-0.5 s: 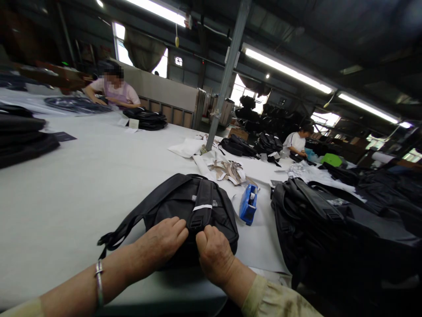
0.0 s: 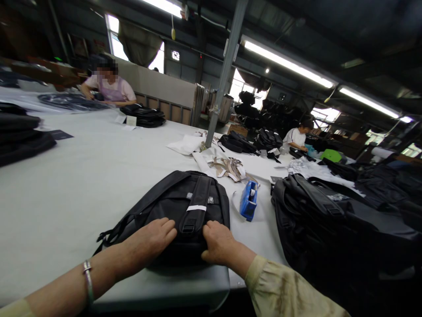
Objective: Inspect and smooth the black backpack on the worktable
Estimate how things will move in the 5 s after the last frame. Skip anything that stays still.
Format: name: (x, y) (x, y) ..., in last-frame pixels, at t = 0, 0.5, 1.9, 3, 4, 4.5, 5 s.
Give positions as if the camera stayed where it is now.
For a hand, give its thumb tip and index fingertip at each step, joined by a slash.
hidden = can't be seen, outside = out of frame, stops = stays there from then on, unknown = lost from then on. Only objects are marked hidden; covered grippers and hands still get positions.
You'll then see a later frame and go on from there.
black backpack with white-banded strap: (181, 214) (185, 211) (187, 208) (184, 213) (187, 212) stops
left hand: (163, 237)/(169, 244) (178, 237)/(186, 236) (180, 236)/(190, 234) (147, 240)/(143, 229) (151, 249)/(160, 237) (148, 246)/(150, 248) (142, 252)/(142, 256)
right hand: (205, 253)/(204, 237) (203, 240)/(202, 233) (209, 225)/(206, 226) (181, 232)/(179, 227) (183, 237)/(178, 233) (184, 236)/(180, 231) (181, 240)/(178, 235)

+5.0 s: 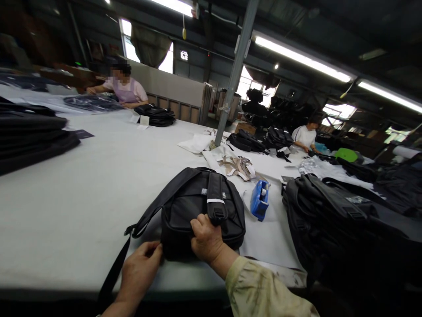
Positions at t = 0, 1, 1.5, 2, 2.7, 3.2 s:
left hand: (161, 246)/(160, 249) (175, 226)/(182, 224) (171, 229)/(182, 225) (170, 230)/(184, 226) (157, 230)/(181, 227) (156, 233)/(181, 229)
right hand: (196, 237)/(193, 232) (190, 237)/(188, 232) (225, 239)/(216, 229) (229, 232)/(224, 226) (230, 239)/(226, 231) (231, 234)/(224, 226)

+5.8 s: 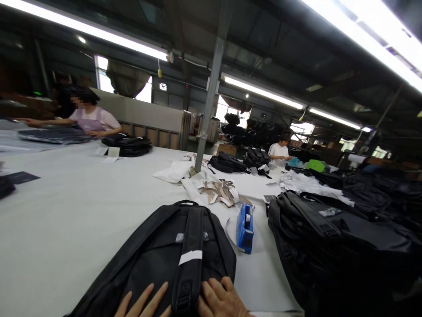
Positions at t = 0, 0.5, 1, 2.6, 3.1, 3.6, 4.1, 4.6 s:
black backpack with white-banded strap: (173, 264) (179, 251) (183, 249) (185, 230) (197, 219) (186, 228) (182, 237) (181, 240)
right hand: (201, 310)/(196, 302) (214, 235)/(212, 228) (198, 216)/(200, 216) (186, 216)/(188, 213) (185, 217)/(191, 212) stops

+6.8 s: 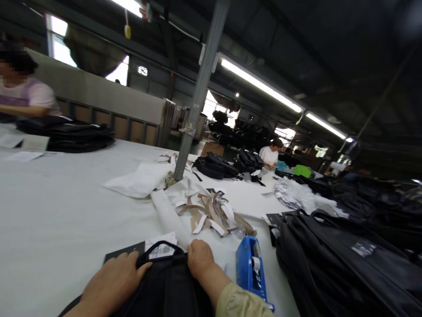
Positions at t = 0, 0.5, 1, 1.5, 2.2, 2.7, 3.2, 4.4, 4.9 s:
black backpack with white-banded strap: (162, 298) (175, 289) outside outside outside outside outside outside hidden
right hand: (192, 248)/(191, 251) (202, 246)/(200, 247) (200, 264)/(195, 253) (204, 274)/(207, 269) (206, 271)/(207, 266) outside/(201, 291) outside/(207, 310) outside outside

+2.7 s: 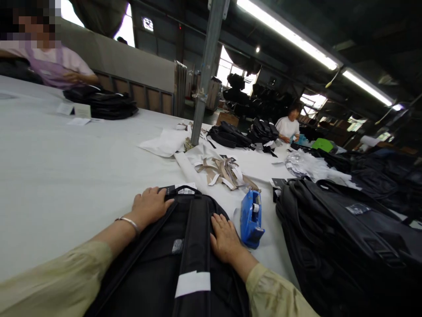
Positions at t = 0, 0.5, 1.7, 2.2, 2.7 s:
black backpack with white-banded strap: (177, 264) (167, 285) (174, 268) outside outside
left hand: (173, 209)/(170, 200) outside unknown
right hand: (211, 235)/(212, 218) (216, 241)/(216, 226) (227, 286)/(222, 267) (222, 297)/(212, 283) unknown

